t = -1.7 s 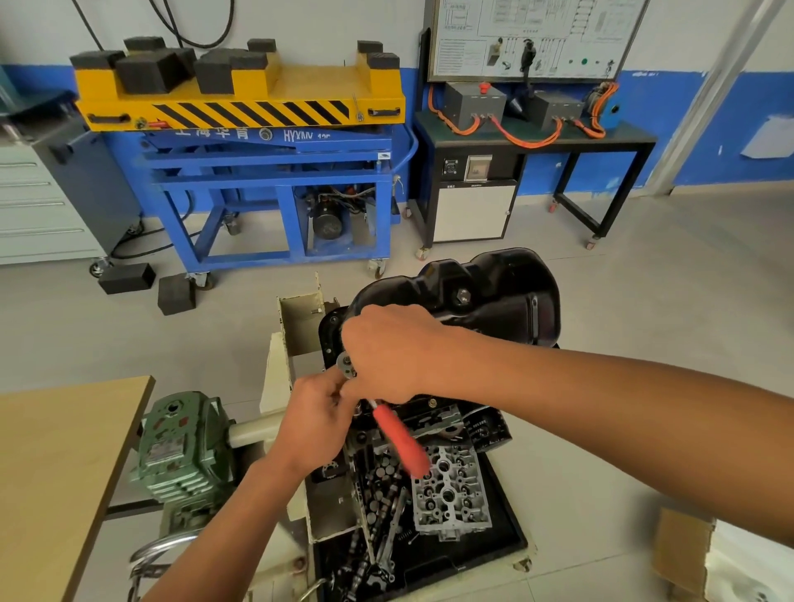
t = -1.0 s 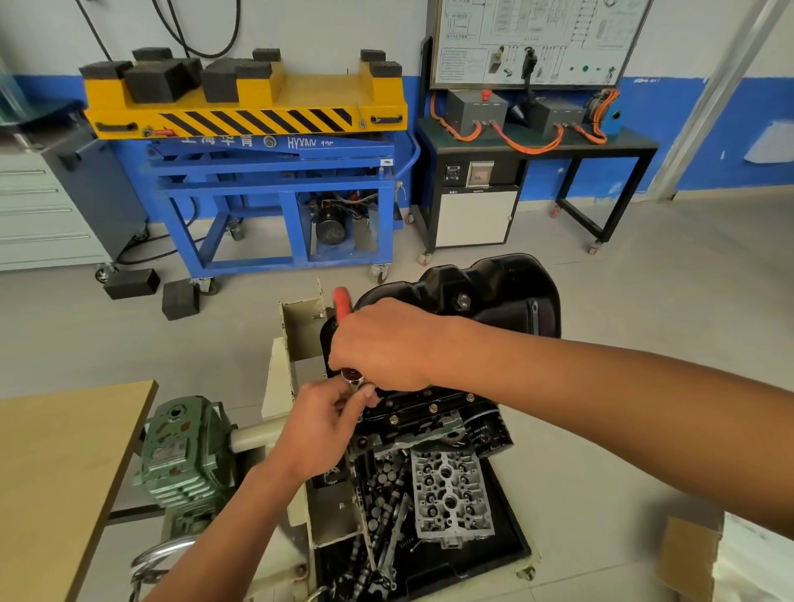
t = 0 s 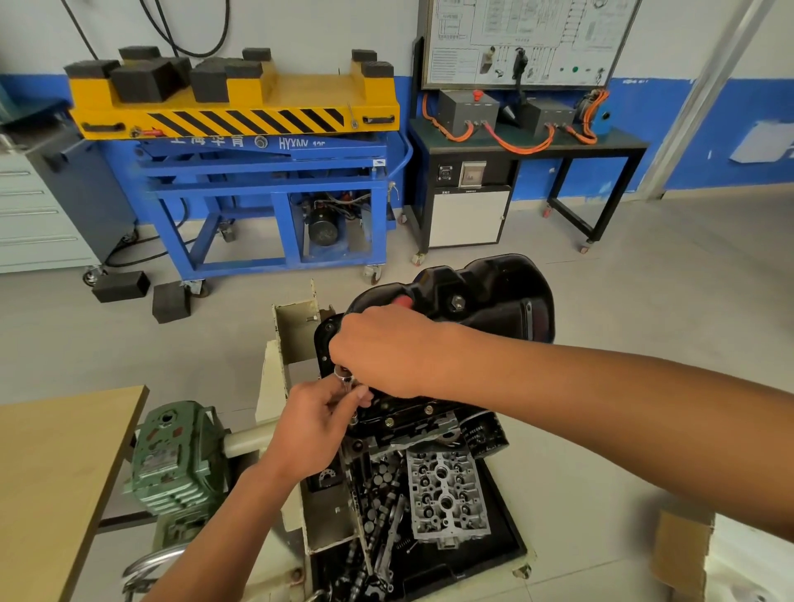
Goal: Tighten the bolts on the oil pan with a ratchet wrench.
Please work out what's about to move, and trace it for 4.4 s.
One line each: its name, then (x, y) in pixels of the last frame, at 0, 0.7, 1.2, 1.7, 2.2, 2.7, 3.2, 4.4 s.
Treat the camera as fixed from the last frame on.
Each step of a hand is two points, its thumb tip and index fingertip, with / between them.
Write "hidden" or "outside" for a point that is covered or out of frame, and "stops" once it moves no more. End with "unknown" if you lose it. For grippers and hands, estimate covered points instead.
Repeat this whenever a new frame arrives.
red-handled ratchet wrench with socket extension: (372, 338) (344, 344) (384, 351) (419, 333) (435, 362) (405, 346) (434, 357) (416, 335)
left hand: (361, 388)/(367, 397) (367, 393)/(378, 400) (358, 397)/(350, 418) (401, 384)/(388, 404) (411, 389)/(401, 411) (402, 391)/(391, 408) (410, 392)/(406, 410) (406, 396)/(388, 419)
right hand: (365, 368)/(359, 362) (346, 385)/(344, 350) (343, 398)/(372, 368) (385, 376)/(408, 355) (405, 389)/(422, 370) (394, 381)/(398, 356) (394, 389)/(400, 361) (374, 391)/(421, 363)

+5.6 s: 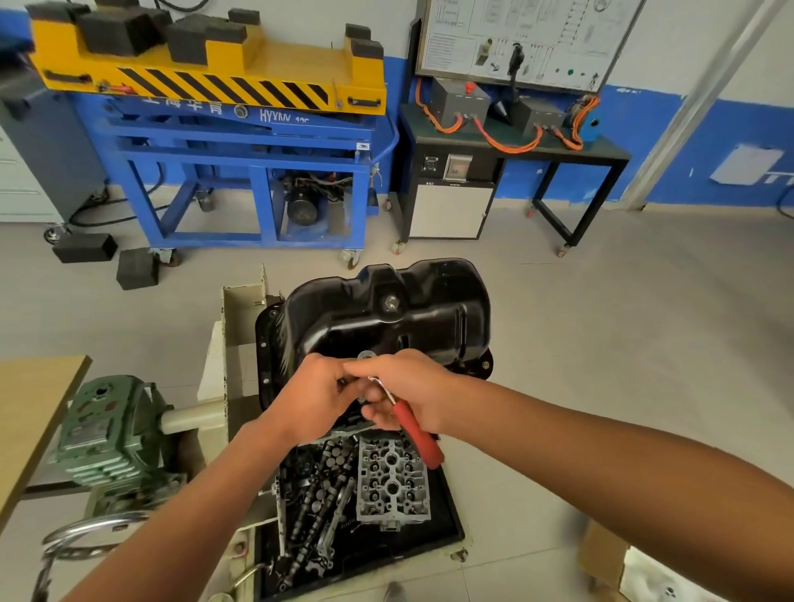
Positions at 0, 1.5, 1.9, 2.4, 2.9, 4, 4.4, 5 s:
red-handled ratchet wrench with socket extension: (402, 412) (456, 329) (455, 341) (451, 401) (444, 329) (464, 340) (493, 377) (482, 323)
left hand: (366, 376)/(367, 396) (410, 360)/(398, 369) (406, 365)/(402, 372) (399, 381)/(399, 391) (400, 380)/(403, 396) (444, 355)/(451, 359) (445, 357)/(457, 364) (444, 366)/(444, 381)
right hand: (340, 368)/(354, 388) (398, 337)/(431, 348) (398, 341)/(429, 355) (394, 384)/(406, 389) (393, 371)/(424, 354) (446, 343)/(463, 357) (448, 353)/(456, 362) (439, 357)/(475, 344)

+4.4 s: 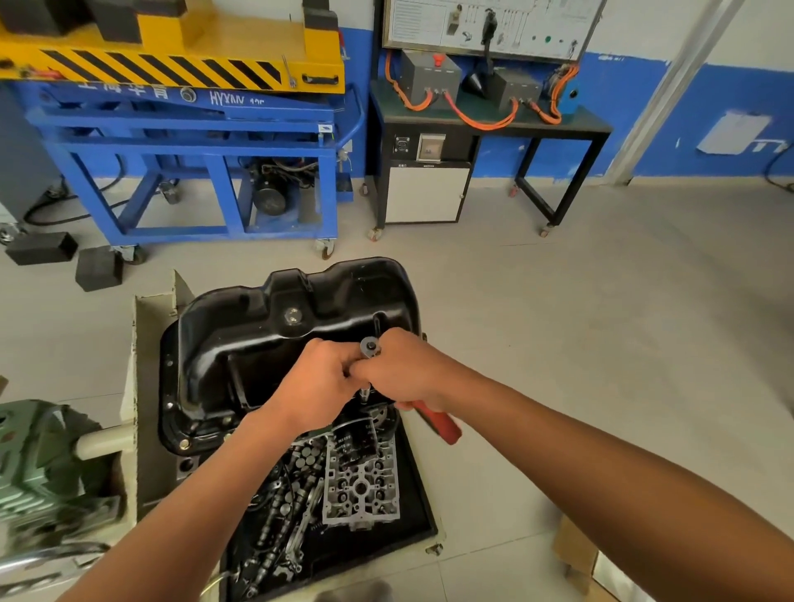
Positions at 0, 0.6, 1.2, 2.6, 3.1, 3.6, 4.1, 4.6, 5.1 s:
red-handled ratchet wrench with socket extension: (412, 395) (401, 334) (416, 341) (468, 377) (452, 325) (462, 290) (477, 316) (475, 322) (467, 308)
left hand: (364, 372)/(368, 384) (364, 382)/(358, 402) (368, 380)/(355, 393) (408, 369)/(407, 384) (413, 369)/(405, 384) (434, 341)/(413, 350) (426, 355)/(434, 352) (421, 358)/(427, 358) (440, 352)/(432, 364)
right hand: (359, 370)/(367, 381) (348, 376)/(390, 359) (355, 364)/(392, 363) (399, 361)/(434, 377) (399, 356)/(442, 350) (417, 321)/(457, 315) (428, 328)/(462, 330) (422, 340)/(445, 336) (424, 339)/(458, 334)

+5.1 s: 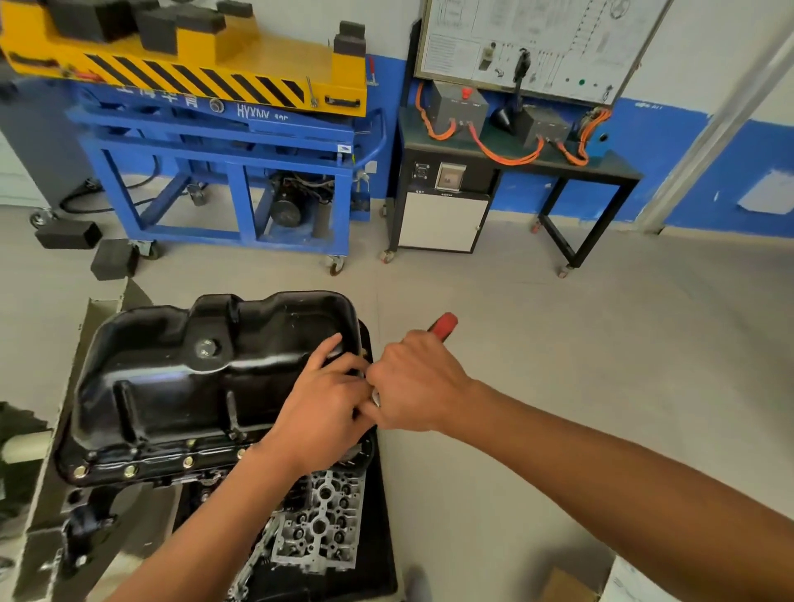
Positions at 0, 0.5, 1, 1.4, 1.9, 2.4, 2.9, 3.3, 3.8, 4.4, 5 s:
red-handled ratchet wrench with socket extension: (412, 360) (426, 305) (382, 337) (383, 340) (403, 312) (413, 315) (399, 281) (400, 292) (416, 321) (391, 282) (384, 240)
left hand: (375, 407)/(364, 419) (366, 339)/(368, 333) (368, 342)/(375, 339) (366, 347)/(370, 346) (372, 369)/(365, 365) (378, 363)/(375, 360) (365, 305)/(351, 309) (359, 305)/(349, 311) (364, 314)/(351, 320) (365, 311)/(350, 312) (359, 286)/(355, 265)
right hand: (356, 390)/(396, 389) (363, 317)/(397, 320) (374, 343)/(393, 353) (375, 348)/(390, 359) (360, 350)/(382, 332) (361, 349)/(395, 337) (365, 305)/(383, 302) (367, 308)/(382, 307) (376, 322)/(389, 323) (367, 311)/(393, 310) (345, 270)/(379, 264)

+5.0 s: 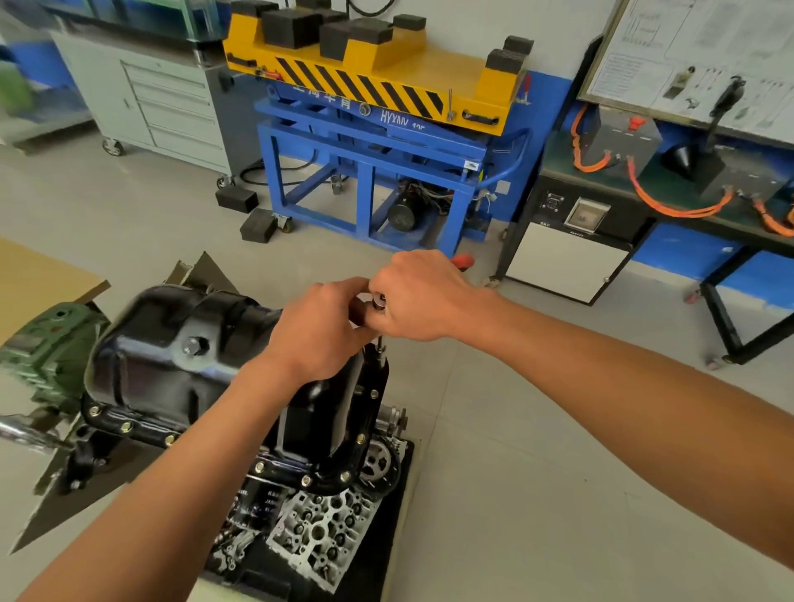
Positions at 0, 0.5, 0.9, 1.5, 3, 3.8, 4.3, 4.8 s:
red-handled ratchet wrench with socket extension: (418, 283) (422, 298) (413, 297) (415, 290) (373, 264) (328, 233) (319, 239) (332, 265)
left hand: (375, 326)/(379, 301) (362, 328)/(381, 287) (362, 304)/(391, 294) (414, 268)/(414, 283) (369, 241)/(377, 245) (312, 203)/(327, 216) (301, 226)/(313, 231) (296, 225)/(310, 234)
right hand: (364, 305)/(400, 309) (370, 307)/(399, 317) (363, 313)/(388, 317) (375, 308)/(399, 320) (331, 296)/(367, 302) (282, 256)/(306, 259) (294, 278)/(323, 277) (260, 288)/(282, 283)

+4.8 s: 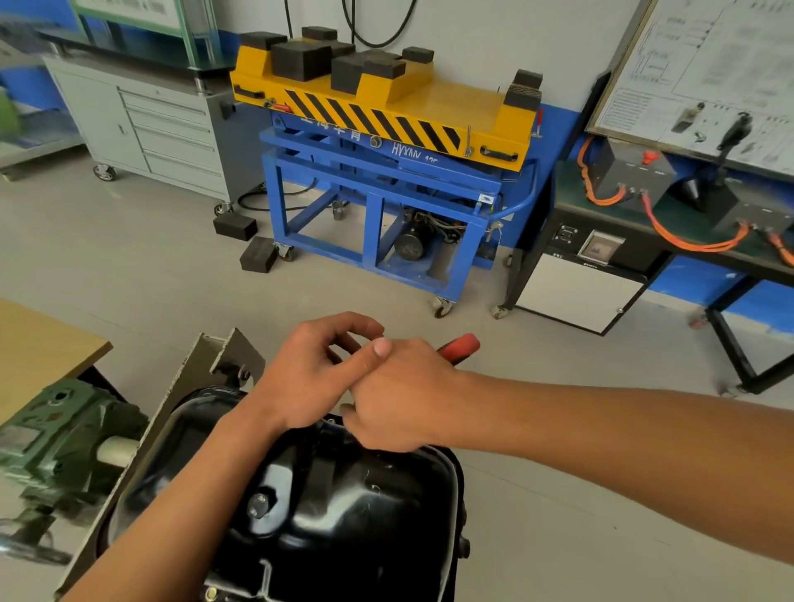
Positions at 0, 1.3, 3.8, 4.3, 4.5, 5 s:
red-handled ratchet wrench with socket extension: (414, 375) (334, 333) (290, 322) (257, 315) (258, 322) (91, 221)
left hand: (384, 341)/(386, 336) (317, 316)/(318, 313) (250, 286)/(266, 314) (220, 290)/(230, 317) (231, 294)/(245, 315) (42, 305)/(108, 286)
right hand: (328, 404)/(344, 386) (297, 381)/(321, 369) unknown

